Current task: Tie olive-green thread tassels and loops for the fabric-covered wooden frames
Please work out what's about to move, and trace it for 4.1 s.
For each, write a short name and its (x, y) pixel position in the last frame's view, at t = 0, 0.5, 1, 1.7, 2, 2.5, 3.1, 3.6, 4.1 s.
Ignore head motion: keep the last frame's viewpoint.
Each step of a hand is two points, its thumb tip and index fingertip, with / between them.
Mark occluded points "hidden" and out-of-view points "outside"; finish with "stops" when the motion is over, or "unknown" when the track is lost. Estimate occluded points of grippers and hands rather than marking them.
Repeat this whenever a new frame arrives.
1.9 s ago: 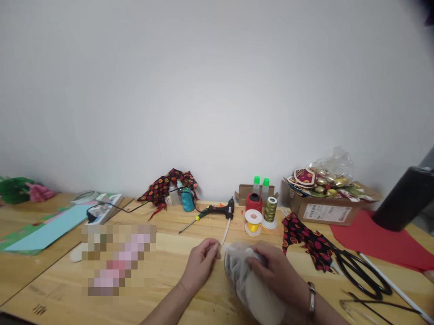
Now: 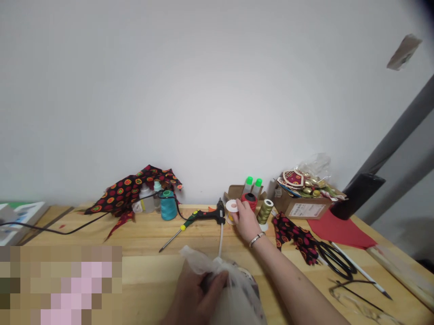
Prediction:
translucent white plastic bag: (232, 291) (233, 292) (232, 291) (233, 301) (235, 298) (232, 285) (250, 295) (254, 309) (268, 311)
small black patterned fabric scrap: (296, 237) (309, 242) (275, 251) (285, 244) stops
left hand: (221, 272)/(221, 278) (221, 270)/(222, 279) (219, 264)/(222, 279) (222, 265)/(218, 273) (220, 269)/(223, 264) (217, 263)/(220, 264) (219, 288)/(217, 296) (225, 298)/(233, 315) outside/(251, 318)
right hand: (233, 211)/(234, 201) (268, 219)/(265, 218) (260, 226)/(268, 224) (221, 264)/(217, 254) (227, 244)/(229, 256) (228, 264)/(223, 238) (273, 272)/(266, 249) (282, 261)/(276, 267) (294, 263)/(308, 234)

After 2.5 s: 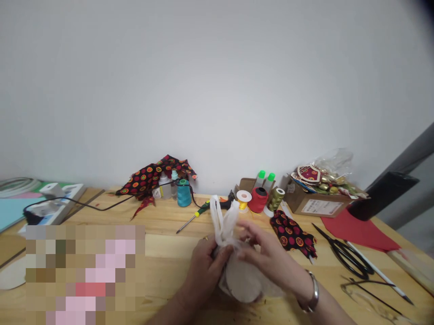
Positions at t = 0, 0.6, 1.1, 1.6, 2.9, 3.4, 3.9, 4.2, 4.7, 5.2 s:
translucent white plastic bag: (241, 266) (260, 277) (265, 290) (280, 292) (243, 299) (243, 299) (245, 282) (256, 281) (246, 287) (254, 272)
green and yellow screwdriver: (196, 215) (196, 215) (196, 215) (196, 215) (170, 266) (61, 258) stops
black hot glue gun: (228, 202) (228, 202) (228, 202) (228, 202) (210, 205) (212, 201) stops
left hand: (229, 245)/(231, 247) (231, 265)/(230, 271) (237, 273)/(244, 289) (257, 311)/(261, 292) (155, 296)/(160, 304) unknown
right hand: (239, 246)/(235, 223) (283, 257)/(276, 237) (292, 248)/(286, 253) (305, 249)/(322, 223) (214, 210)/(216, 203) (250, 241)/(241, 249) (261, 303)/(246, 277) (272, 299)/(259, 282) outside (270, 298)/(260, 293)

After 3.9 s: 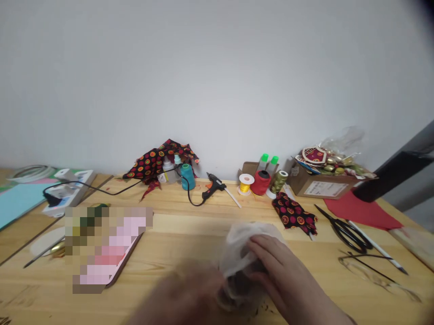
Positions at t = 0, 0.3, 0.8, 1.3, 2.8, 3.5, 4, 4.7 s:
translucent white plastic bag: (245, 253) (256, 253) (246, 256) (254, 245) (262, 247) (248, 254) (246, 237) (250, 243)
bunch of fabric-covered wooden frames: hidden hidden hidden hidden (268, 257) (245, 257) (247, 238) (251, 237)
right hand: (259, 269)/(246, 247) (270, 266)/(259, 253) (250, 308)/(236, 284) (268, 266)/(259, 262) (278, 292)/(274, 244) (250, 287)/(253, 228) (233, 267)/(246, 219) (246, 255)/(251, 221)

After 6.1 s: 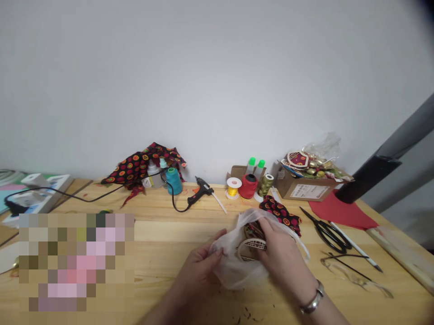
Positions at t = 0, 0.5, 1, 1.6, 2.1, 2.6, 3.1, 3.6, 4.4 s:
translucent white plastic bag: (237, 253) (239, 258) (218, 279) (210, 284) (214, 274) (215, 279) (186, 276) (186, 269) (181, 230)
bunch of fabric-covered wooden frames: (252, 242) (259, 244) (243, 262) (250, 263) (251, 213) (258, 193) (241, 220) (242, 218) (242, 223)
left hand: (227, 247)/(232, 237) (222, 235)/(214, 214) (222, 239)/(216, 241) (215, 237)/(214, 241) (183, 245)/(186, 251) (172, 293)/(175, 290) (161, 272)/(163, 247) (165, 258)/(155, 240) (175, 234)/(176, 216)
right hand: (265, 246)/(254, 214) (255, 247)/(246, 222) (251, 264)/(230, 236) (254, 268)/(240, 227) (258, 216)/(255, 206) (264, 192)/(265, 185) (242, 213)/(243, 212) (238, 232)/(240, 210) (245, 249)/(243, 201)

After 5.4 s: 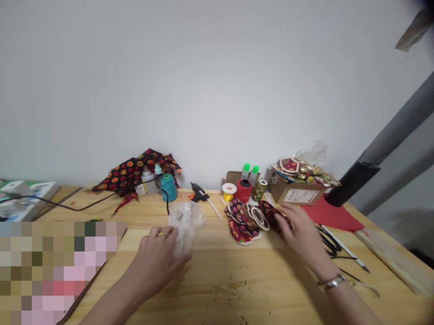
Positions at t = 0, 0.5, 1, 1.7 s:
translucent white plastic bag: (184, 222) (181, 216) (172, 222) (172, 222)
translucent plastic glasses case: (395, 260) (318, 267) (262, 271) (226, 296)
left hand: (180, 246)/(181, 237) (161, 241)/(171, 242) (192, 256)/(189, 232) (208, 294)/(226, 286)

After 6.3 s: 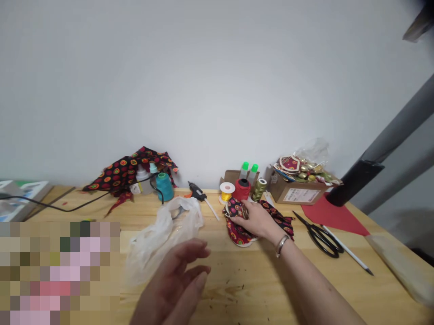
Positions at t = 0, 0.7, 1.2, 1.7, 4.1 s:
small black patterned fabric scrap: (279, 218) (265, 213) (271, 213) (278, 216) (278, 216)
bunch of fabric-covered wooden frames: (241, 223) (251, 234) (251, 234) (242, 229) (241, 225)
left hand: (199, 265)/(199, 248) (249, 258)/(235, 211) (243, 240)/(226, 206) (232, 233)/(229, 213) (221, 261)/(228, 224)
right hand: (233, 218)/(239, 203) (271, 216)/(264, 208) (276, 220)/(274, 201) (253, 245)/(252, 208) (279, 230)/(275, 220)

